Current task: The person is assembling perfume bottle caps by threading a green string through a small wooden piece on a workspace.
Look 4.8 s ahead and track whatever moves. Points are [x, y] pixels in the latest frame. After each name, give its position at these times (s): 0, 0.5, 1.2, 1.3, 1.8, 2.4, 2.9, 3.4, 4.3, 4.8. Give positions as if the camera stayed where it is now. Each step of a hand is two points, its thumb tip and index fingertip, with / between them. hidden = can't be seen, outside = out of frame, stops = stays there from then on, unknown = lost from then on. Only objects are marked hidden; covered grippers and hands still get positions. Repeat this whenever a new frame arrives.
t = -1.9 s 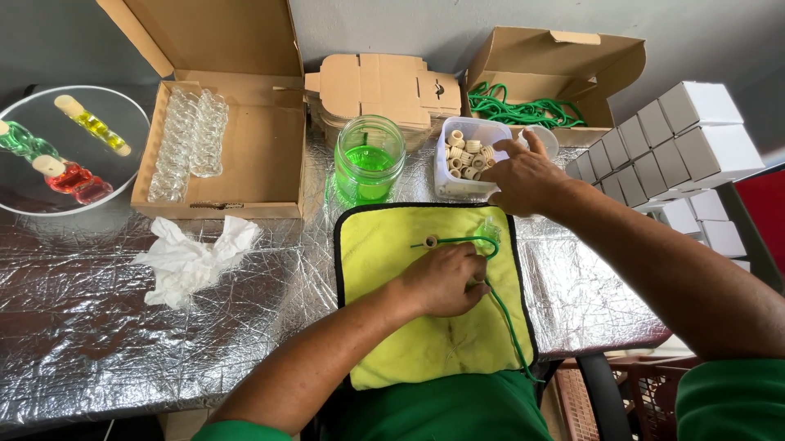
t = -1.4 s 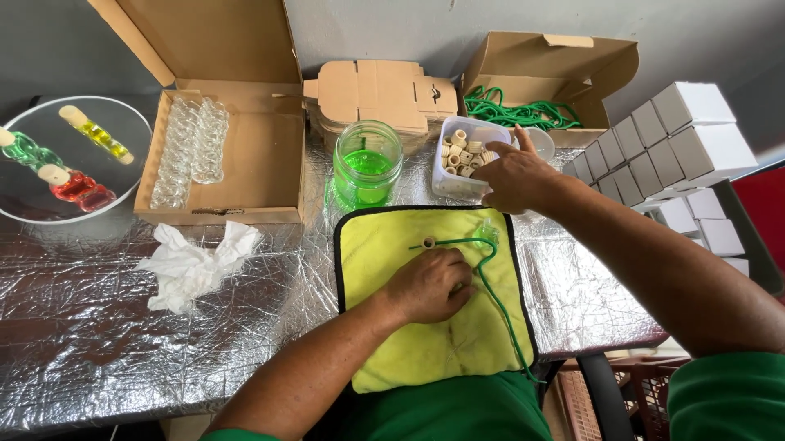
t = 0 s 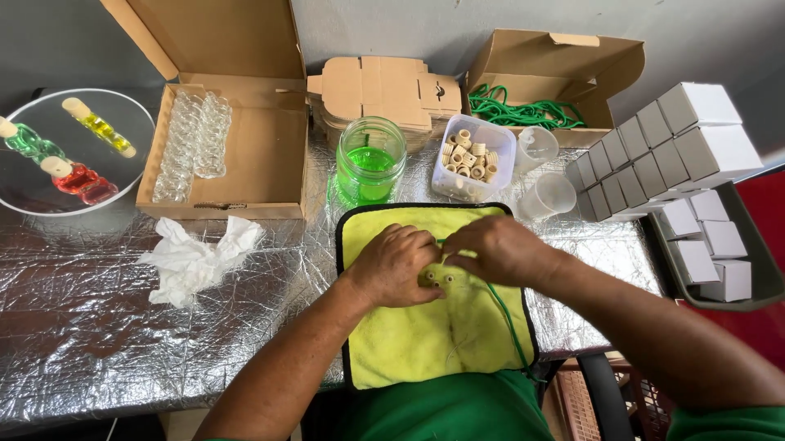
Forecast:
left hand: [444, 291]/[431, 265] [446, 267]/[431, 256] [454, 191]/[460, 179] [457, 189]/[459, 177] [454, 185]/[457, 175] [457, 181]/[460, 178] [451, 184]/[458, 180] [451, 184]/[458, 178] [459, 181]/[461, 178] [462, 182]/[464, 179]
right hand: [449, 257]/[446, 249] [485, 171]/[469, 167] [473, 159]/[483, 155] [468, 169]/[480, 174] [473, 201]/[483, 190] [479, 208]/[486, 193] [467, 213]/[480, 191] [464, 217]/[476, 189] [460, 221]/[476, 186] [493, 177]/[492, 163]

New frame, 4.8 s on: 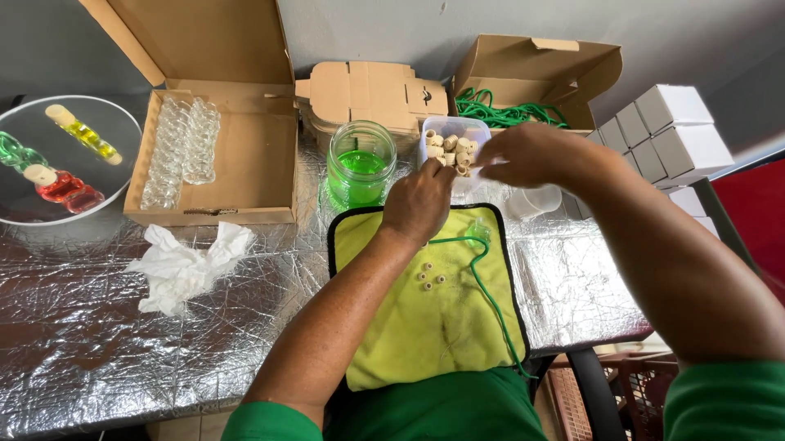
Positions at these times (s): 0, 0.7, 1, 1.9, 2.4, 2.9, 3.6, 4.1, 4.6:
left hand: [449, 183]/[451, 179] [435, 291]/[429, 272] [440, 286]/[433, 275] [460, 288]/[440, 278] [461, 292]/[437, 281] [461, 283]/[437, 279] [495, 159]/[470, 145] [499, 170]/[482, 170] [508, 239]/[507, 210]
right hand: [479, 176]/[478, 163] [508, 220]/[528, 202] [506, 206]/[526, 209] [517, 205]/[534, 220] [523, 205]/[535, 226] [515, 210]/[528, 226] [516, 210]/[530, 226] [509, 211]/[529, 227] [516, 213]/[530, 230]

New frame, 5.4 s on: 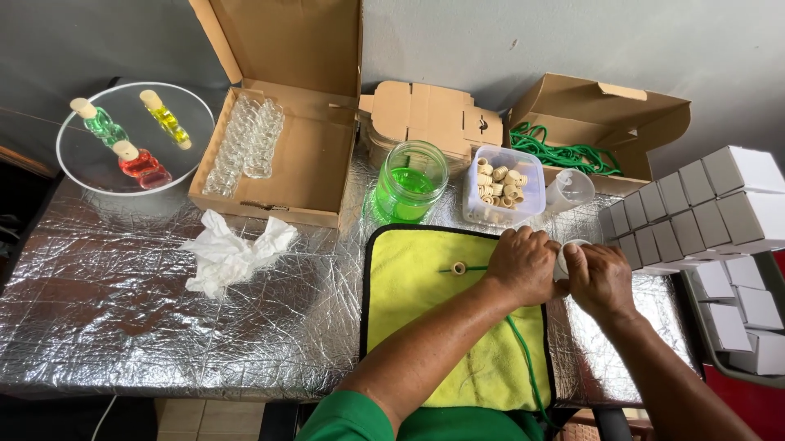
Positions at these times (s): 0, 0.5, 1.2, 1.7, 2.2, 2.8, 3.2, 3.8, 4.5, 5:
left hand: [555, 276]/[551, 254] [576, 289]/[550, 258] [571, 286]/[548, 257] [569, 286]/[547, 257] [566, 289]/[546, 260] [571, 292]/[541, 263] [574, 297]/[540, 265] [569, 294]/[540, 264] stops
right hand: [573, 246]/[574, 276] [597, 244]/[585, 278] [653, 396]/[600, 378] unknown

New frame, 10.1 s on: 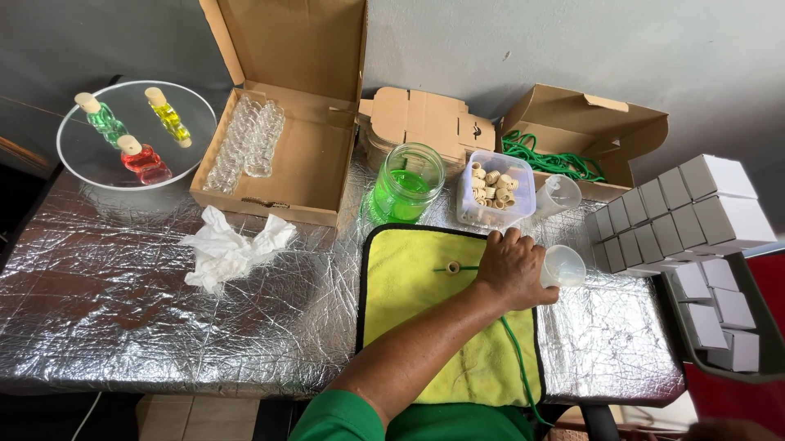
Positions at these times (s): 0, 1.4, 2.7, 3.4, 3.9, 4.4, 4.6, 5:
green string: [503, 320] [503, 320] [503, 320] [503, 320] [500, 305] [517, 304] [519, 307] [520, 310]
wooden bottle cap: [453, 267] [453, 267] [453, 267] [454, 263] [458, 246] [462, 261] stops
left hand: [555, 290]/[532, 262] [557, 293]/[529, 262] [554, 292]/[530, 261] [460, 277]/[458, 248] [461, 254]/[461, 238] [469, 278]/[463, 257] [462, 267]/[457, 267] [458, 262]/[451, 265]

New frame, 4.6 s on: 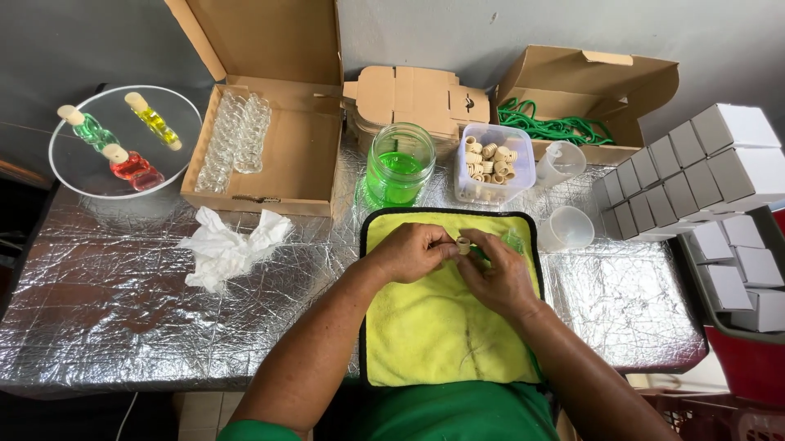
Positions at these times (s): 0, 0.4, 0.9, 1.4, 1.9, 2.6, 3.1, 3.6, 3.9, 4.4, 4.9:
green string: [519, 288] [519, 291] [519, 291] [516, 291] [517, 292] [516, 294] [516, 300] [502, 286] [500, 276] [503, 264] [506, 251]
wooden bottle cap: [462, 244] [462, 246] [468, 243] [467, 245] [466, 246] [465, 246] [459, 239] [465, 224] [472, 218] [480, 212] [487, 206]
left hand: [458, 250]/[454, 250] [454, 246]/[447, 249] [445, 240]/[434, 242] [454, 239]/[449, 244] [450, 242]/[450, 231] [448, 241]/[440, 240] [442, 245]/[441, 252] [434, 239]/[431, 245] [433, 242]/[428, 248] [432, 246]/[427, 251] [431, 250]/[427, 254]
right hand: [459, 257]/[465, 232] [459, 253]/[457, 231] [468, 247]/[466, 231] [465, 248]/[464, 233] [465, 247]/[463, 232] [463, 248]/[461, 232] [454, 249]/[449, 229] [466, 234]/[456, 216] [473, 229]/[463, 211] [482, 223]/[471, 204] [491, 215]/[478, 196]

